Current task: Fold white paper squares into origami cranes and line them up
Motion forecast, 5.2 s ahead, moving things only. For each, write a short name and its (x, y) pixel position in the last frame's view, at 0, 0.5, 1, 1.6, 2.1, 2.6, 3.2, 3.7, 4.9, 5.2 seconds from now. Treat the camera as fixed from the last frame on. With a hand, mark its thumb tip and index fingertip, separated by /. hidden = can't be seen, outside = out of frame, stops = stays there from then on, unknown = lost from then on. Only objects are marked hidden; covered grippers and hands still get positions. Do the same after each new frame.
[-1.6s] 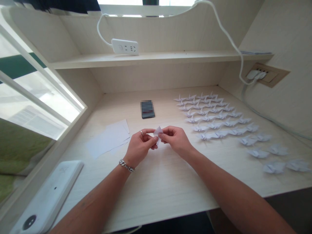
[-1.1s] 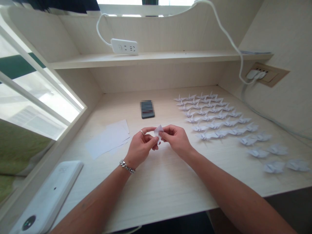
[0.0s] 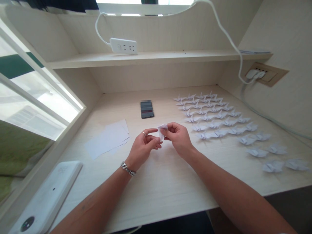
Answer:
partly folded white origami paper: (162, 131) (159, 135) (159, 134) (156, 139) (156, 137) (156, 138) (156, 138) (156, 138) (157, 139) (156, 134)
left hand: (162, 140)/(158, 132) (158, 136)/(156, 131) (159, 140)/(155, 131) (155, 136)/(154, 135) (156, 134)/(154, 134) (156, 135)/(155, 138) (156, 136)/(154, 137) (155, 136)/(154, 137) (154, 136)/(152, 138) (154, 135)/(152, 135)
right hand: (160, 130)/(162, 129) (157, 133)/(159, 133) (157, 133)/(160, 132) (159, 131)/(156, 134) (156, 136)/(161, 135) (155, 135)/(157, 136) (157, 136)/(156, 137) stops

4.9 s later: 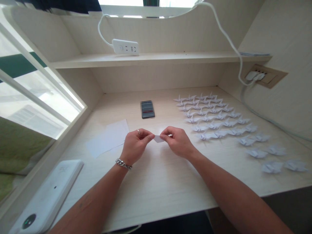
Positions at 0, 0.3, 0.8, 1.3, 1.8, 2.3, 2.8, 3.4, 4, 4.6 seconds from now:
partly folded white origami paper: (158, 138) (156, 134) (156, 138) (156, 139) (156, 137) (156, 138) (157, 136) (155, 129) (153, 133) (154, 132)
left hand: (155, 136)/(153, 137) (155, 134)/(153, 135) (155, 137)/(155, 138) (154, 138)/(156, 139) (155, 137)/(155, 139) (153, 135)/(153, 137) (156, 134)/(154, 136) (156, 135)/(152, 132) (156, 142)/(152, 138) (157, 140)/(153, 137)
right hand: (161, 135)/(160, 138) (159, 136)/(158, 137) (158, 136)/(156, 136) (158, 137)/(156, 138) (158, 136)/(157, 138) (161, 134)/(161, 136) (161, 129)/(161, 132) (156, 129)/(156, 128) (153, 134)/(157, 134) (152, 137)/(154, 133)

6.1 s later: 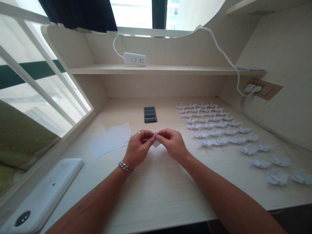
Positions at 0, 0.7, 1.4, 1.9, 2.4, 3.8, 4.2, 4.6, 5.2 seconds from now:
left hand: (157, 137)/(153, 136) (158, 138)/(155, 137) (158, 141)/(156, 133) (157, 140)/(153, 134) (156, 136)/(155, 140) (157, 138)/(152, 144) (156, 138)/(152, 142) stops
right hand: (155, 136)/(156, 136) (156, 135)/(157, 135) (157, 135)/(162, 134) (154, 138)/(156, 132) (153, 140)/(155, 136) (152, 143)/(155, 149) (152, 143)/(153, 148) (151, 142)/(155, 149) (151, 141)/(152, 147)

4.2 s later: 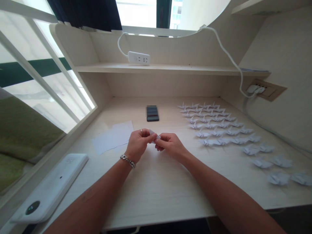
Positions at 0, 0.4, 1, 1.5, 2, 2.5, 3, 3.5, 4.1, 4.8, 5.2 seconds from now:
left hand: (159, 135)/(154, 139) (157, 134)/(153, 138) (157, 133)/(154, 137) (159, 134)/(157, 133) (160, 139)/(159, 137) (160, 138)/(159, 137) (160, 138)/(159, 137) (160, 138)/(159, 136) (151, 129)/(151, 133) (156, 132)/(151, 132) (157, 133)/(152, 132)
right hand: (154, 140)/(156, 145) (154, 139)/(157, 146) (154, 138)/(154, 144) (158, 133)/(156, 138) (160, 133)/(159, 132) (160, 134)/(159, 131) (159, 134)/(160, 132) (158, 136)/(159, 136) (155, 143)/(154, 141) (153, 141)/(159, 140) (153, 137)/(158, 140)

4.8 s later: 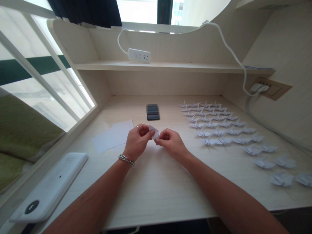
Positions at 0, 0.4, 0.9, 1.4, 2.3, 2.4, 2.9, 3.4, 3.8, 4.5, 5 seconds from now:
left hand: (156, 131)/(152, 131) (158, 132)/(153, 131) (158, 131)/(152, 131) (160, 133)/(156, 132) (160, 134)/(157, 135) (159, 134)/(156, 136) (160, 135)/(157, 135) (158, 138)/(157, 135) (159, 138)/(157, 135) (158, 134)/(154, 129) (158, 137)/(154, 130)
right hand: (154, 140)/(160, 139) (154, 137)/(159, 139) (155, 136)/(160, 137) (157, 133)/(159, 136) (156, 137)/(158, 139) (157, 138)/(160, 141) (157, 138)/(161, 143) (156, 137)/(159, 141) (157, 137)/(160, 140) (158, 132)/(159, 137) (156, 136)/(158, 141)

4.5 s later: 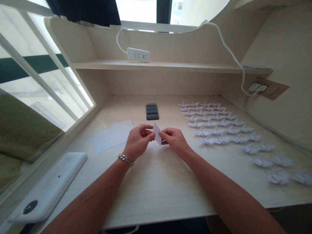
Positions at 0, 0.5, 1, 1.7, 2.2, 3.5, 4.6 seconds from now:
left hand: (158, 134)/(154, 129) (158, 136)/(153, 130) (157, 134)/(153, 130) (158, 132)/(159, 129) (157, 132)/(157, 129) (159, 134)/(154, 131) (161, 134)/(158, 138)

